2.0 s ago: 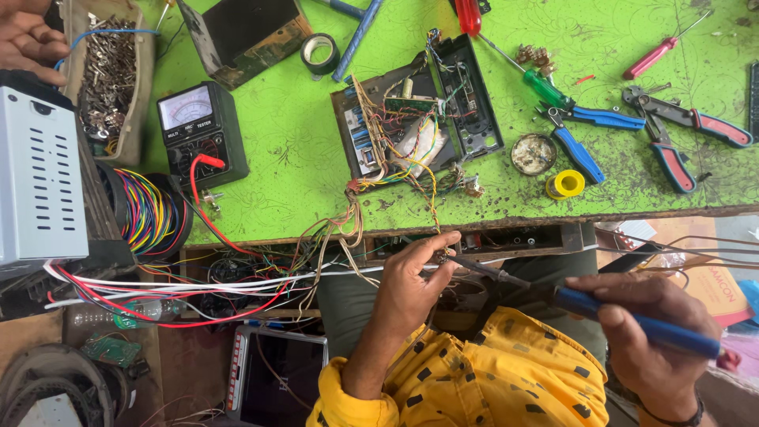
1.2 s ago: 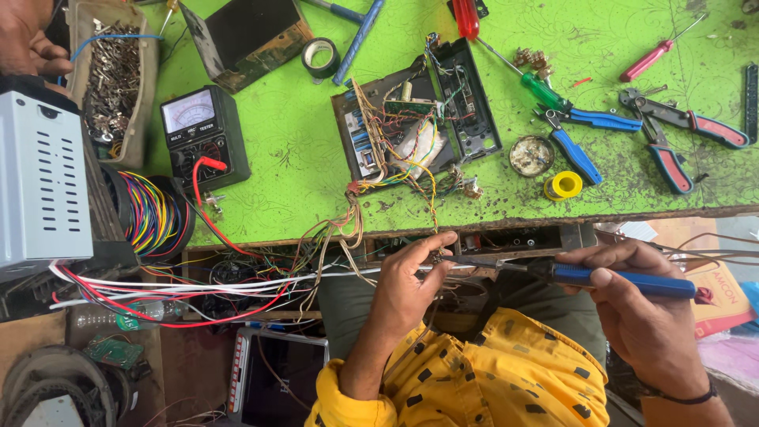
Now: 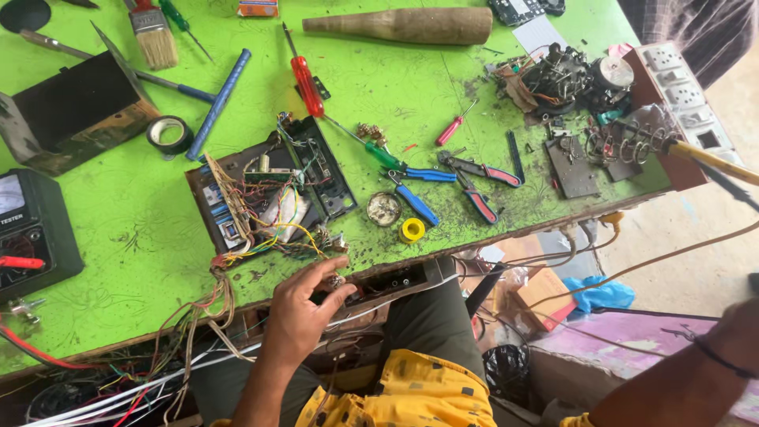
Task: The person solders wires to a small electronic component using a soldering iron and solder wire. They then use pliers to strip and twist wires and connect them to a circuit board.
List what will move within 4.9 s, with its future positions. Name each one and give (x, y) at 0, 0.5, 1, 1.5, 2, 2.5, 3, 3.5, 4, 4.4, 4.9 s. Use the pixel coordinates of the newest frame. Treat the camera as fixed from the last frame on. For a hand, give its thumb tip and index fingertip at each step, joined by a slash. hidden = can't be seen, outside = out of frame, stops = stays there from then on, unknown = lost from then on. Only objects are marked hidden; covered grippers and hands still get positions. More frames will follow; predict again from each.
small metal potentiometer: (333, 282) (336, 262) (337, 267) (331, 278) (392, 213) (449, 150) stops
circuit board with wires: (228, 204) (228, 204) (228, 204) (228, 204) (228, 204) (228, 204) (216, 218) (213, 217) stops
black amplifier chassis with transformer: (270, 199) (270, 199) (270, 199) (270, 199) (270, 199) (270, 199) (262, 210) (254, 232) stops
twisted yellow wire: (311, 241) (302, 228) (300, 234) (302, 249) (305, 282) (279, 268) (287, 270) (281, 291) (285, 294) stops
left hand: (354, 291)/(345, 257) (355, 270)/(352, 242) (353, 278)/(348, 252) (342, 305)/(330, 262) (347, 327)/(344, 314) (249, 280)/(238, 260) (229, 264)/(200, 238) (195, 271)/(181, 236) (192, 275)/(181, 241) (187, 265)/(172, 242) (185, 265)/(174, 240)
right hand: (724, 254)/(714, 260) (592, 198)/(595, 199) (518, 245)/(524, 236) (328, 289)/(335, 269) (406, 160)/(415, 149) (295, 296)/(300, 292) (307, 299)/(300, 287) (308, 321)/(301, 307) (309, 329)/(302, 318) (297, 325)/(299, 313) (302, 332)/(307, 319)

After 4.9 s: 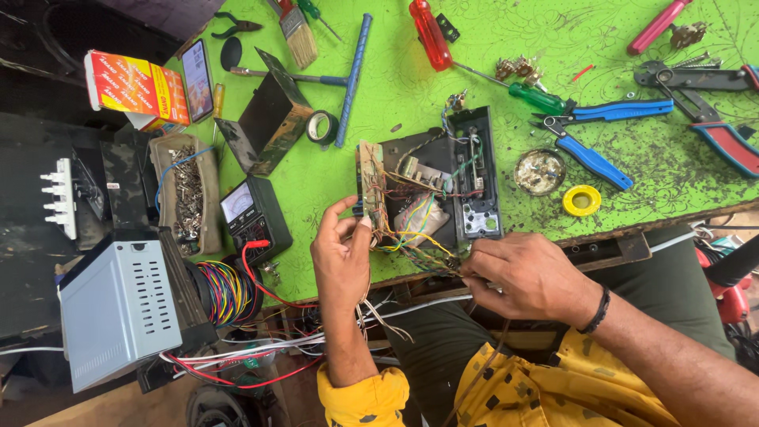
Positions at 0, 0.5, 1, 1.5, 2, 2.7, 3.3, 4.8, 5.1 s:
circuit board with wires: (371, 187) (377, 180) (377, 174) (380, 173) (373, 175) (372, 187) (369, 201) (363, 203) (363, 203)
black amplifier chassis with transformer: (417, 193) (417, 193) (426, 178) (426, 182) (421, 186) (409, 203) (402, 196) stops
black plastic front panel: (477, 173) (477, 173) (477, 173) (477, 173) (477, 173) (474, 204) (479, 229) (461, 221) (460, 219)
twisted yellow wire: (436, 263) (401, 292) stops
left hand: (366, 221)/(356, 199) (375, 213)/(367, 190) (377, 206)/(370, 183) (377, 212)/(371, 191) (367, 212)/(361, 191) (360, 231)/(356, 209) (358, 253)/(353, 230) (346, 254)/(341, 231) (346, 254)/(341, 230)
right hand: (471, 285)/(474, 273) (410, 241)/(419, 213) (416, 204)/(401, 199) (411, 209)/(400, 199) (405, 207)/(390, 203) (515, 223)/(505, 214) (506, 262)/(496, 236) (489, 266)/(484, 237) (487, 264)/(482, 235)

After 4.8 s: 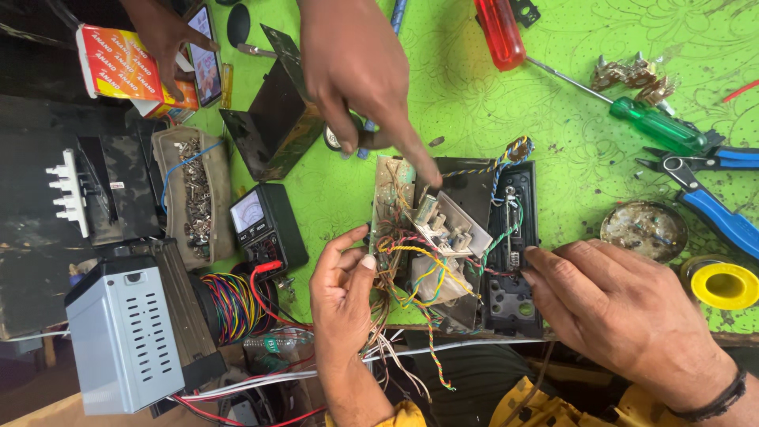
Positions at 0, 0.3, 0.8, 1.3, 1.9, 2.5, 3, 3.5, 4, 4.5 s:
circuit board with wires: (393, 208) (393, 207) (397, 200) (406, 183) (405, 182) (408, 179) (412, 172) (416, 166) stops
black plastic front panel: (514, 247) (514, 247) (511, 244) (540, 238) (539, 242) (531, 255) stops
twisted yellow wire: (432, 344) (432, 344) (432, 344) (432, 344) (432, 344) (432, 344) (466, 281) (453, 293) (441, 305) hidden
left hand: (371, 257)/(367, 230) (371, 257)/(367, 229) (376, 246)/(372, 220) (387, 231)/(382, 203) (389, 225)/(383, 198) (392, 222)/(386, 196) (398, 211)/(392, 184) (402, 206)/(396, 178) stops
right hand: (539, 291)/(537, 258) (537, 289)/(534, 254) (533, 274)/(533, 244) (529, 230)/(568, 244) (536, 222)/(568, 235) (529, 264)/(552, 261) (501, 297)/(480, 306) (443, 282)/(444, 252) (438, 252)/(449, 244) (431, 224)/(444, 217)

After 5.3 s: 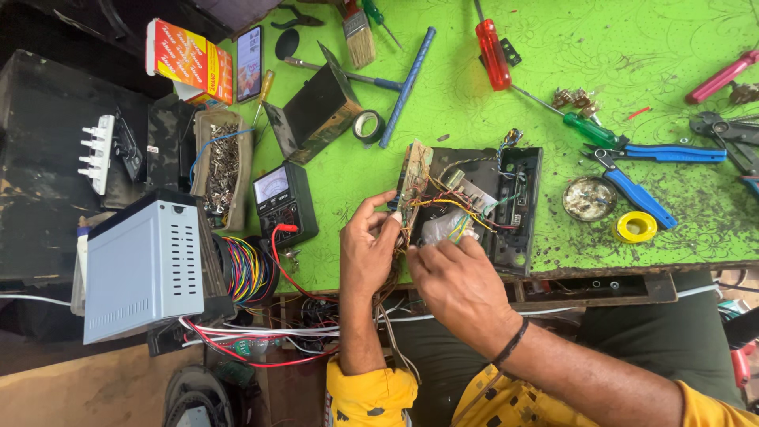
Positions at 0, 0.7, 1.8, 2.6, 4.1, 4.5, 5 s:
circuit board with wires: (413, 185) (412, 183) (411, 180) (404, 186) (398, 190) (405, 184) (396, 179)
black amplifier chassis with transformer: (458, 202) (458, 202) (458, 202) (458, 202) (458, 202) (458, 202) (439, 192)
twisted yellow wire: (425, 295) (425, 295) (425, 295) (425, 295) (425, 295) (434, 281) (458, 242)
left hand: (398, 216)/(395, 193) (399, 216)/(395, 192) (403, 210)/(400, 186) (382, 219)/(380, 196) (373, 224)/(370, 202) (385, 216)/(383, 194) (390, 206)/(385, 188)
right hand: (426, 275)/(416, 245) (414, 275)/(421, 203) (420, 272)/(436, 200) (433, 281)/(422, 246) (420, 363)/(410, 337) (440, 330)/(449, 320) (497, 263)/(487, 245)

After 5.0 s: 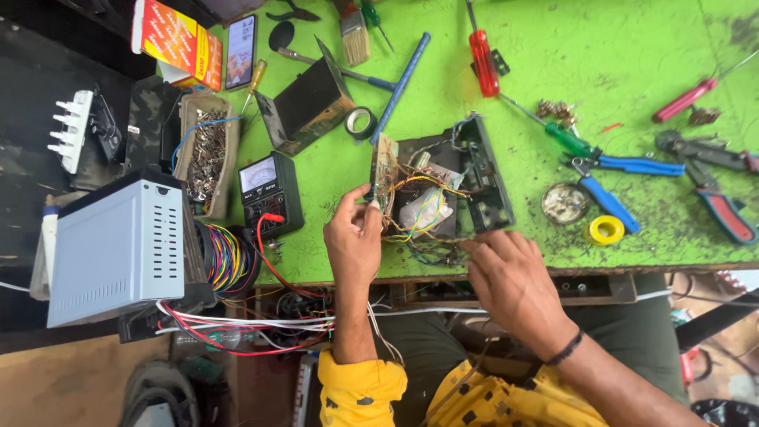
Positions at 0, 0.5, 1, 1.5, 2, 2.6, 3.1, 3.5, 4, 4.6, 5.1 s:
black amplifier chassis with transformer: (427, 192) (412, 181) stops
twisted yellow wire: (441, 242) (477, 228) (474, 265) (483, 266) (485, 259) (484, 265) (474, 266) (483, 259) (476, 255) (479, 220) (469, 193)
left hand: (375, 205)/(371, 188) (429, 215)/(414, 190) (475, 265)/(477, 240) (482, 276)/(484, 260) (485, 266)/(479, 256) (488, 274)/(483, 263) (475, 262)/(474, 268) (485, 264)/(479, 259) (490, 261)/(480, 257) (508, 216)/(503, 204) (580, 351)/(566, 334)
right hand: (476, 265)/(467, 248) (506, 234)/(505, 222) (511, 275)/(512, 252) (506, 267)/(499, 257) (509, 264)/(503, 258) (504, 265)/(502, 264) (495, 264)/(497, 263) (503, 254)/(506, 259) (500, 249)/(501, 247) (527, 203)/(522, 196) (545, 143)/(556, 150)

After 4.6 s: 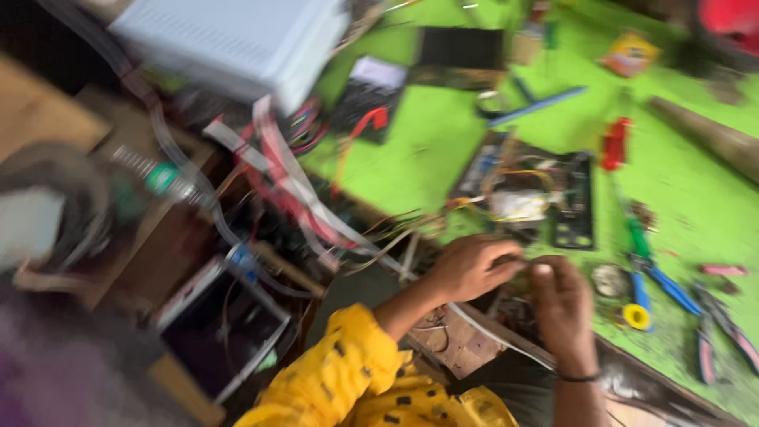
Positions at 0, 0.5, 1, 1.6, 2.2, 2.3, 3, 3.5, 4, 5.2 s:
twisted yellow wire: (524, 257) (513, 236) (513, 246) (514, 260) stops
wooden drawer with compartments: (504, 311) (504, 311) (504, 311) (514, 292) (517, 298) (516, 300) (508, 313) (510, 319) (450, 339) (450, 339)
left hand: (519, 270)/(517, 258) (511, 402)/(510, 383) (432, 354)/(430, 346) (448, 301)/(459, 260) (454, 308)/(441, 274) (441, 297)/(433, 277) (418, 282)/(434, 264) (434, 285)/(440, 269) (433, 310)/(438, 289) (364, 271)/(365, 273)
right hand: (534, 270)/(531, 262) (574, 238)/(576, 248) (573, 293)/(576, 295) (569, 325)/(578, 315) (581, 343)/(593, 334) (583, 347)/(595, 339) (586, 418)/(597, 406) outside/(608, 425) (586, 377)/(603, 338) (547, 276)/(564, 249)

